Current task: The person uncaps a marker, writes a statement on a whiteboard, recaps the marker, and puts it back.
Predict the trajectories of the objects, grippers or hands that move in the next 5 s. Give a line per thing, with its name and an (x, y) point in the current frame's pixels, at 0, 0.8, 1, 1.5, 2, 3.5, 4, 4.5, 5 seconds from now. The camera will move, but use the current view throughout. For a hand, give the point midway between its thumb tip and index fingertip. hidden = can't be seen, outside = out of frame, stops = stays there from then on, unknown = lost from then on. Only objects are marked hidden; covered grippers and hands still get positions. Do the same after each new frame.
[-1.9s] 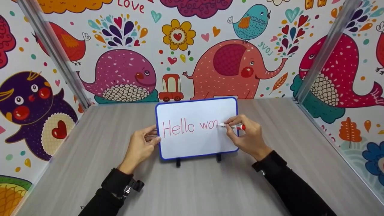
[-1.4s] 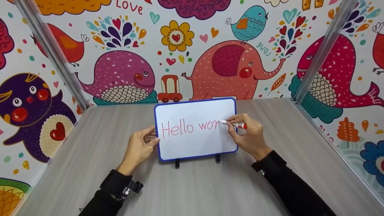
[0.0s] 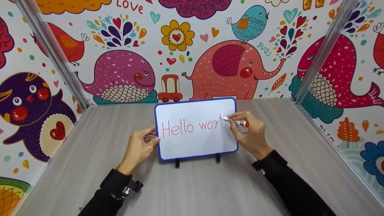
white marker with red end: (235, 121) (234, 127) (234, 127) (240, 122) (244, 123) (238, 125) (240, 125) (243, 120) (243, 121)
right hand: (231, 123) (231, 129) (231, 129) (237, 123) (241, 125) (234, 128) (237, 127) (240, 122) (239, 123)

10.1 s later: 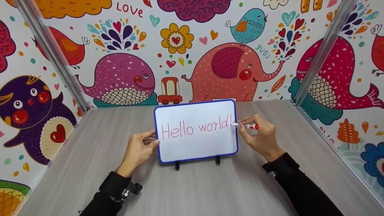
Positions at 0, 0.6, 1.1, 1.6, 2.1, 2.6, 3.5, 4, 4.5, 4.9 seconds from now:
red marker cap: hidden hidden hidden hidden hidden (136, 153) (135, 152) (135, 151) (138, 142) (143, 135)
left hand: (157, 139) (158, 139) (158, 139) (157, 139) (150, 140) (139, 146) (135, 154) (135, 154) (138, 146) (144, 138)

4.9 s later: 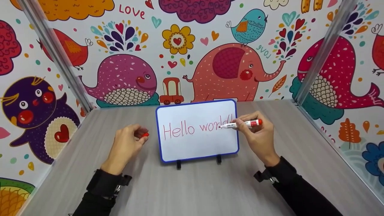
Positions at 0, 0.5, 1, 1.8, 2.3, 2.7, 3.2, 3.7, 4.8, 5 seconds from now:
white marker with red end: (241, 124) (239, 124) (236, 124) (226, 126) (221, 129) (218, 131) (217, 134) (216, 134) (212, 142) (212, 142)
red marker cap: (145, 135) (157, 132) (173, 133) (189, 136) (193, 138) (193, 139) (194, 142) (194, 141) (191, 144) (191, 144)
left hand: (146, 138) (160, 134) (176, 137) (191, 139) (196, 141) (198, 143) (199, 144) (198, 145) (195, 148) (195, 148)
right hand: (239, 124) (238, 125) (234, 124) (225, 126) (220, 129) (217, 132) (214, 135) (214, 136) (208, 147) (207, 147)

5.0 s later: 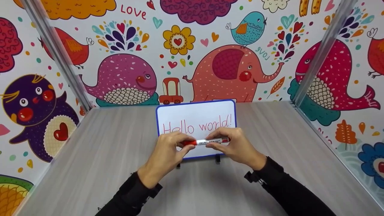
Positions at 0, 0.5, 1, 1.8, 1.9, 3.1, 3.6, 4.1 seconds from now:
white marker with red end: (211, 141) (211, 142) (211, 142) (211, 143) (211, 143) (220, 142) (232, 136) (242, 130)
red marker cap: (191, 143) (191, 143) (191, 144) (191, 145) (191, 145) (202, 141) (216, 131) (230, 122)
left hand: (195, 147) (196, 147) (195, 148) (196, 149) (196, 149) (185, 147) (174, 143) (161, 140)
right hand: (206, 146) (206, 147) (205, 148) (205, 149) (205, 149) (214, 147) (226, 139) (237, 132)

